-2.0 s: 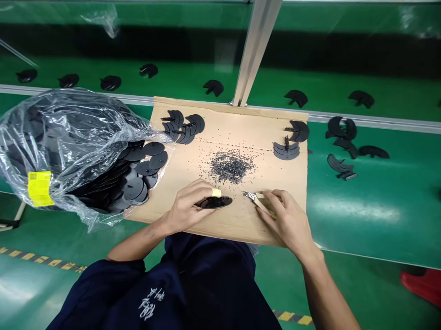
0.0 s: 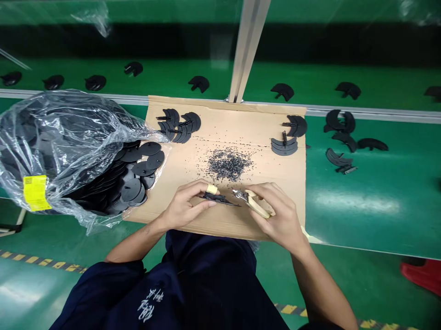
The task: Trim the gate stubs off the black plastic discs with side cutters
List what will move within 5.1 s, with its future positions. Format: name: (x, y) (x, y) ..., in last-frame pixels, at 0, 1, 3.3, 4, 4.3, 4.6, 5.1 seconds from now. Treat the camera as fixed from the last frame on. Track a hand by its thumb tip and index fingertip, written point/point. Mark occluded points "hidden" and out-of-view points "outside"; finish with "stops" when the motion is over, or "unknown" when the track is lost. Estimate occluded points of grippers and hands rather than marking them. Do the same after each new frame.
side cutters with cream handles: (251, 200) (240, 210) (255, 198) (266, 197) stops
black plastic disc assembly: (220, 199) (217, 210) (138, 75) stops
black crescent-shaped plastic part: (133, 69) (133, 69) hidden (230, 196) (232, 199) (232, 201) (227, 198)
black plastic disc: hidden hidden hidden (156, 148) (189, 186) (216, 193) (217, 195)
left hand: (217, 201)/(219, 193) (215, 203)/(222, 199) (127, 66)/(129, 69) (161, 157)/(164, 164) (183, 177)/(191, 177) (204, 186)/(213, 191) (219, 192)/(225, 181)
right hand: (248, 201)/(241, 188) (242, 202)/(232, 199) (254, 202)/(261, 182) (224, 192)/(221, 187) (223, 195)/(221, 194) (223, 198)/(221, 195) (219, 196)/(221, 197)

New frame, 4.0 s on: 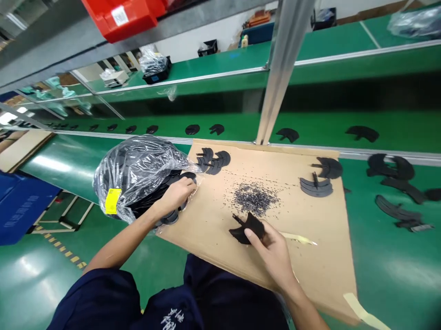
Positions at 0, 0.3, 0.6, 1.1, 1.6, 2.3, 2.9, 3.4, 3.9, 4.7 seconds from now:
side cutters with cream handles: (289, 238) (289, 238) (289, 238) (289, 238) (289, 238) (289, 238) (277, 243) (262, 246) (260, 245) (272, 240)
black crescent-shaped plastic part: (248, 229) (248, 232) (248, 235) (244, 232) (243, 237) (237, 237) (233, 224) (233, 232) (232, 235) (243, 229)
black plastic disc: (188, 179) (210, 215) (234, 227) (236, 229) (238, 238) (234, 240) (231, 226) (231, 235) (231, 238) (241, 230)
left hand: (191, 186)/(192, 192) (208, 206)/(215, 207) (225, 217)/(234, 223) (239, 226)/(245, 215) (246, 243)/(250, 227) (243, 243)/(250, 231) (237, 228)/(242, 220) (242, 241)/(246, 228) (242, 246)/(247, 231) (241, 231)/(236, 220)
right hand: (244, 227)/(242, 222) (243, 229)/(242, 229) (242, 232)/(241, 230) (239, 229)/(241, 232) (241, 238)/(241, 238) (244, 243)/(243, 232) (279, 253)/(285, 232) (259, 250)/(256, 231) (258, 249)/(254, 232) (258, 237)/(261, 225)

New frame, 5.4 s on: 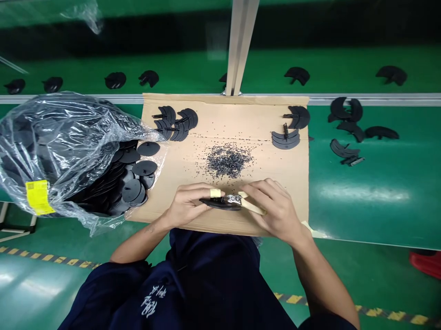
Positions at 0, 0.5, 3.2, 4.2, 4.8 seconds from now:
side cutters with cream handles: (245, 203) (240, 204) (258, 198) stops
black crescent-shaped plastic part: (220, 204) (221, 208) (150, 65) stops
black plastic disc: (219, 204) (219, 208) (150, 65) stops
black crescent-shaped plastic part: (149, 78) (149, 78) (137, 74) (220, 211) (227, 208)
left hand: (217, 201)/(227, 191) (216, 203)/(227, 196) (147, 80)/(140, 78) (142, 95)/(139, 98) unknown
right hand: (242, 198)/(238, 189) (246, 193)/(240, 194) (253, 199)/(261, 183) (227, 204)/(219, 196) (230, 203)/(225, 195)

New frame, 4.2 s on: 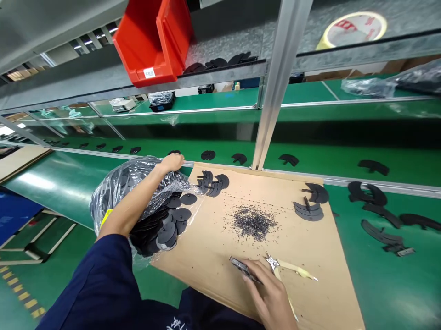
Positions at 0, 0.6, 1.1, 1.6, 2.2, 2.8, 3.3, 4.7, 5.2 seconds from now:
black crescent-shaped plastic part: (244, 269) (251, 269) (256, 268) (241, 270) (255, 267) (251, 265) (251, 261) (253, 266) (250, 266)
black plastic disc: (188, 199) (188, 199) (188, 199) (190, 200) (206, 217) (242, 251) (240, 256) (246, 263) (244, 265)
right hand: (247, 272)/(239, 259) (251, 272)/(245, 261) (254, 275)/(247, 263) (236, 272)/(228, 264) (246, 266)/(239, 256) (241, 264)/(235, 265) (243, 261)/(236, 262) (243, 263)/(237, 262) (240, 265)/(236, 266)

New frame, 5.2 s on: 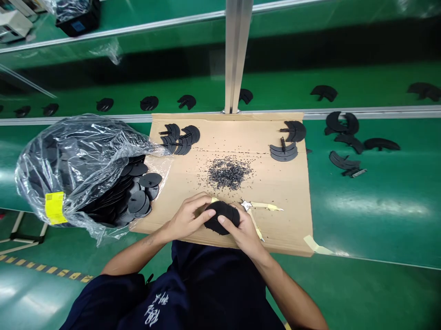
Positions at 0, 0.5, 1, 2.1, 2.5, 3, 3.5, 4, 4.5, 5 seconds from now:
black crescent-shaped plastic part: (223, 217) (224, 217) (223, 218) (224, 214) (224, 211) (224, 212) (226, 212) (221, 220) (221, 218) (219, 227)
black plastic disc: (219, 215) (220, 215) (220, 216) (220, 212) (221, 209) (221, 211) (223, 211) (219, 219) (220, 218) (218, 227)
left hand: (216, 209)/(216, 209) (216, 210)/(218, 208) (217, 211)/(219, 207) (217, 206)/(207, 211) (218, 203)/(213, 209) (220, 206)/(211, 212) (220, 210)/(221, 203) (225, 226)/(230, 207) (225, 227)/(229, 212) (218, 226)/(221, 218)
right hand: (218, 214)/(216, 213) (218, 214)/(216, 212) (218, 214)/(216, 212) (219, 211)/(218, 203) (220, 209)/(219, 205) (218, 210)/(220, 207) (221, 211)/(222, 208) (225, 216)/(221, 218) (219, 218)/(220, 221) (219, 225)/(217, 220)

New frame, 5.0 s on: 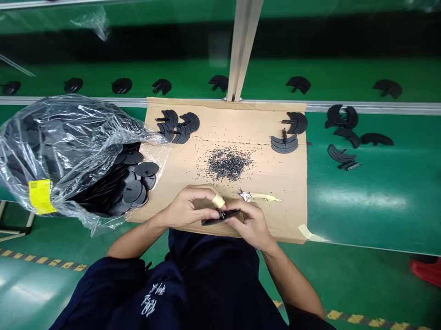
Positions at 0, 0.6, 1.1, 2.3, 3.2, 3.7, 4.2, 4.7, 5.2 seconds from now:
side cutters with cream handles: (254, 198) (254, 198) (252, 203) (242, 210) (239, 207) (248, 208) (244, 206) stops
black crescent-shaped plastic part: (221, 216) (219, 211) (209, 195) (212, 198) (213, 201) (213, 198) (213, 200) (215, 200) (213, 196)
black plastic disc: (220, 216) (218, 211) (208, 195) (210, 198) (212, 201) (212, 198) (212, 200) (214, 200) (212, 196)
left hand: (221, 215)/(223, 208) (216, 224)/(225, 210) (208, 196)/(208, 190) (215, 201)/(217, 196) (217, 201)/(217, 198) (214, 199)/(214, 196) (215, 200)/(215, 196) (217, 200)/(216, 196) (214, 194)/(208, 194)
right hand: (221, 215)/(218, 210) (221, 213)/(219, 212) (248, 209)/(256, 189) (236, 213)/(235, 195) (235, 211)/(231, 195) (242, 209)/(241, 193) (239, 209)/(237, 193) stops

